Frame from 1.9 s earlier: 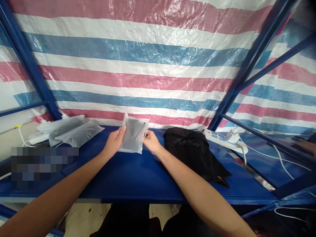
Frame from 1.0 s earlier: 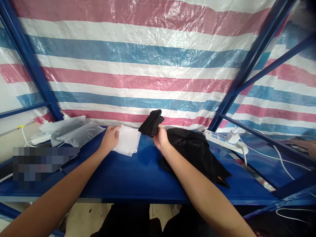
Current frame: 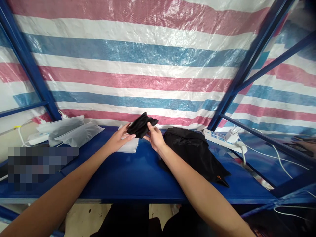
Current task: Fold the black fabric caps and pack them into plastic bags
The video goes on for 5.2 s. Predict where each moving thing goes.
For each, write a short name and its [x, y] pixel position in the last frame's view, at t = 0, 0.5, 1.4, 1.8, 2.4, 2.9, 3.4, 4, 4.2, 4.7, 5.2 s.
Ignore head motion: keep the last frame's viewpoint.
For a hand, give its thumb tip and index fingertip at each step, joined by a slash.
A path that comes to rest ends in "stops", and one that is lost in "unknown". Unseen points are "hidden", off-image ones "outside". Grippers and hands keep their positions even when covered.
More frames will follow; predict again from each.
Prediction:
frosted plastic bag: [130, 145] [130, 145] [130, 145] [130, 145] [130, 145] [130, 145] [125, 138] [127, 142] stops
black fabric cap: [141, 125] [133, 123] [176, 144] [179, 148] [185, 149] [188, 148] [193, 153] stops
stack of empty plastic bags: [129, 147] [129, 147] [129, 147] [129, 147] [129, 147] [129, 147] [124, 139] [126, 143] stops
left hand: [134, 135]/[133, 125] [125, 124]/[125, 127] [185, 170]/[181, 169] [192, 177]/[188, 177] [216, 166]/[222, 165] [233, 193]/[223, 174] [127, 128]/[129, 129] [128, 141]/[128, 134] [129, 142]/[129, 135] [131, 142]/[132, 136] [131, 142]/[132, 137]
right hand: [148, 122]/[149, 127] [138, 130]/[148, 117] [177, 120]/[178, 121] [173, 126]/[177, 122] [189, 123]/[190, 125] [187, 129]/[190, 129] [138, 136]/[135, 132] [130, 148]/[130, 150] [131, 146]/[130, 149] [145, 136]/[140, 135] [143, 139]/[134, 133]

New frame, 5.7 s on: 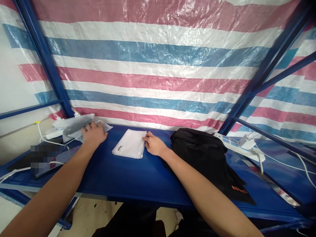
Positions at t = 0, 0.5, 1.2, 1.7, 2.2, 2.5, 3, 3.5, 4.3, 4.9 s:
frosted plastic bag: [130, 144] [130, 144] [130, 144] [130, 144] [130, 144] [130, 144] [130, 144] [125, 138] [112, 137] [112, 137]
frosted plastic bag: [90, 130] [134, 128] [135, 135] [136, 135] [136, 130] [138, 134] [147, 129] [157, 126] [145, 132] [147, 127]
black fabric cap: hidden hidden hidden hidden [134, 127] [139, 132] [148, 130] [158, 126] [145, 133] [146, 127]
stack of empty plastic bags: [130, 145] [130, 145] [130, 145] [130, 145] [130, 145] [130, 145] [130, 145] [126, 140] [118, 138] [118, 138]
left hand: [106, 131]/[100, 123] [133, 136]/[142, 125] [141, 134]/[143, 129] [133, 128]/[135, 128] [125, 123]/[126, 123] [128, 125]/[131, 124] [131, 126]/[131, 123] [139, 143]/[141, 139] [138, 128]/[140, 131] [134, 126]/[131, 135]
right hand: [147, 143]/[142, 141] [141, 132]/[145, 120] [143, 133]/[137, 133] [144, 130]/[140, 130] [147, 127]/[145, 128] [143, 127]/[140, 128] [151, 130]/[151, 130] [160, 127]/[160, 127] [144, 136]/[145, 134] [148, 129]/[149, 128]

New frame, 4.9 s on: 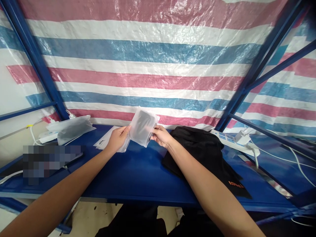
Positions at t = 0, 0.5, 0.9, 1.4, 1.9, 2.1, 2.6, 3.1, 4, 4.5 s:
frosted plastic bag: [143, 127] [120, 125] [116, 132] [118, 138] [113, 137] stops
black fabric cap: [144, 127] [149, 138] [148, 137] [148, 133] [141, 137] [139, 136] [142, 123] [182, 134] [186, 153] [199, 150]
left hand: [131, 127]/[129, 136] [110, 119]/[112, 122] [107, 129]/[107, 126] [121, 132]/[119, 125] [138, 133]/[137, 129] [137, 132]/[135, 126] [134, 125]/[143, 122] [177, 146]/[178, 135] [165, 150]/[164, 149] [236, 196]/[242, 178]
right hand: [145, 129]/[146, 128] [152, 137]/[151, 134] [150, 136]/[152, 134] [151, 124]/[149, 130] [149, 126]/[147, 126] [146, 132]/[150, 131] [154, 105]/[153, 106] [197, 94]/[194, 98] [183, 128]/[179, 126] [225, 129]/[226, 130]

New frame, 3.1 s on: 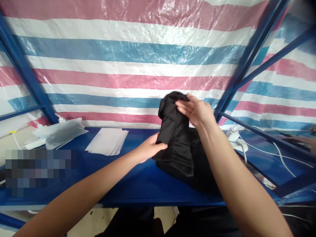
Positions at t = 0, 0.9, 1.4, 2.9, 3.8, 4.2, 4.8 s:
black fabric cap: [175, 134] [179, 152] [190, 149] [190, 153] stops
stack of empty plastic bags: [107, 143] [107, 143] [107, 143] [124, 138] [129, 129] [130, 129] [125, 131]
left hand: [169, 146]/[170, 135] [158, 150]/[158, 149] [224, 191]/[229, 174] unknown
right hand: [187, 94]/[184, 98] [176, 128]/[172, 125] [215, 127]/[216, 128] [135, 135]/[134, 132] [142, 126]/[141, 123] [142, 126]/[141, 121] [137, 127]/[136, 123]

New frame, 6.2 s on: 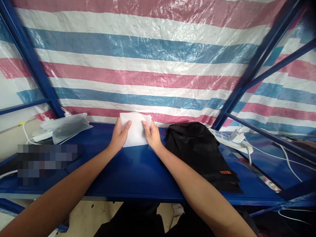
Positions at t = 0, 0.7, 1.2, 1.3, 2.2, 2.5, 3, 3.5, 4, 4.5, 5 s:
stack of empty plastic bags: [135, 129] [135, 129] [136, 129] [136, 129] [137, 131] [137, 133] [138, 132] [135, 133] [141, 132] [135, 129] [137, 126]
left hand: [130, 122]/[128, 117] [128, 119]/[126, 118] [129, 120]/[129, 116] [129, 120]/[129, 116] [128, 116]/[126, 114] [128, 117]/[126, 115] [128, 117]/[129, 114] [126, 114]/[125, 112] [137, 128]/[138, 125] [134, 129]/[134, 123] [136, 136]/[137, 129]
right hand: [144, 123]/[143, 124] [147, 120]/[148, 112] [150, 120]/[150, 108] [150, 120]/[149, 108] [151, 119]/[148, 112] [151, 119]/[148, 112] [151, 118]/[150, 108] [143, 120]/[148, 128] [148, 118]/[150, 126] [142, 126]/[140, 124] [143, 127]/[143, 124]

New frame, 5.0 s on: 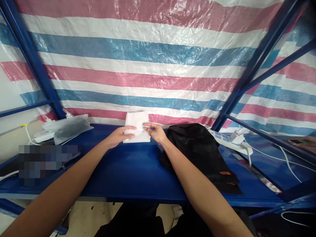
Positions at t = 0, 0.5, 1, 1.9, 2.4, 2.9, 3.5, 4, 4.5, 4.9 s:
stack of empty plastic bags: [137, 127] [135, 131] [103, 136] [99, 139] stops
frosted bag containing black cap: [72, 129] [72, 129] [72, 129] [72, 131] [141, 129] [140, 128] [139, 128] [138, 129] [138, 129] [138, 126]
left hand: [136, 137]/[137, 130] [133, 132]/[134, 131] [103, 136]/[103, 133] [101, 126]/[88, 121] [144, 139]/[148, 135] [127, 132]/[125, 128] [126, 132]/[123, 127] [138, 133]/[142, 130] [134, 129]/[138, 130] [122, 125]/[125, 125]
right hand: [143, 128]/[143, 125] [141, 131]/[141, 129] [138, 133]/[138, 133] [138, 133]/[138, 133] [146, 122]/[145, 121] unknown

